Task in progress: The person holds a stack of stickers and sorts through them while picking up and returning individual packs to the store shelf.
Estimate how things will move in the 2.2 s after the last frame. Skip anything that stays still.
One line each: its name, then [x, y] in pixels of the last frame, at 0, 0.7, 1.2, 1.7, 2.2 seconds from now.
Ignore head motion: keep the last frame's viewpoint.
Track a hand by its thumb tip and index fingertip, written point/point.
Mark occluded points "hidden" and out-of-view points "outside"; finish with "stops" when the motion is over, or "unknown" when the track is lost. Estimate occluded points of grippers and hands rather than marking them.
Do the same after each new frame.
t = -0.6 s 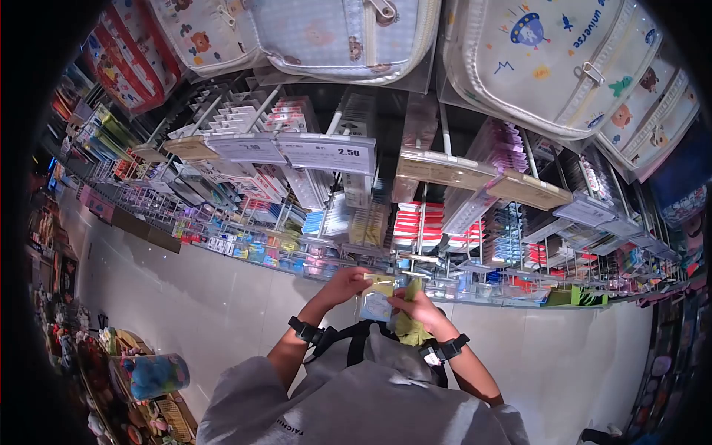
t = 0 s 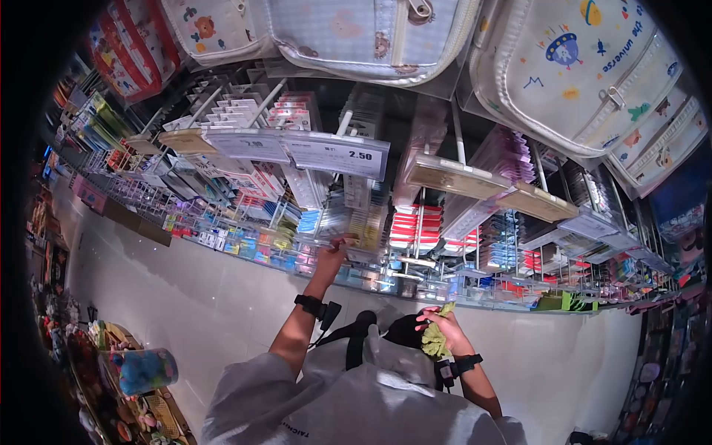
yellow-green cloth: [435, 336] [432, 334] [437, 335] [460, 321] [486, 319]
left hand: [349, 248]/[351, 238] [346, 249]/[346, 238] [353, 242]/[345, 236] [362, 251]/[355, 246] [394, 266]/[391, 265]
right hand: [427, 313]/[425, 312] [425, 312]/[423, 312] [433, 313]/[430, 312] [464, 296]/[463, 294] [491, 294]/[491, 291]

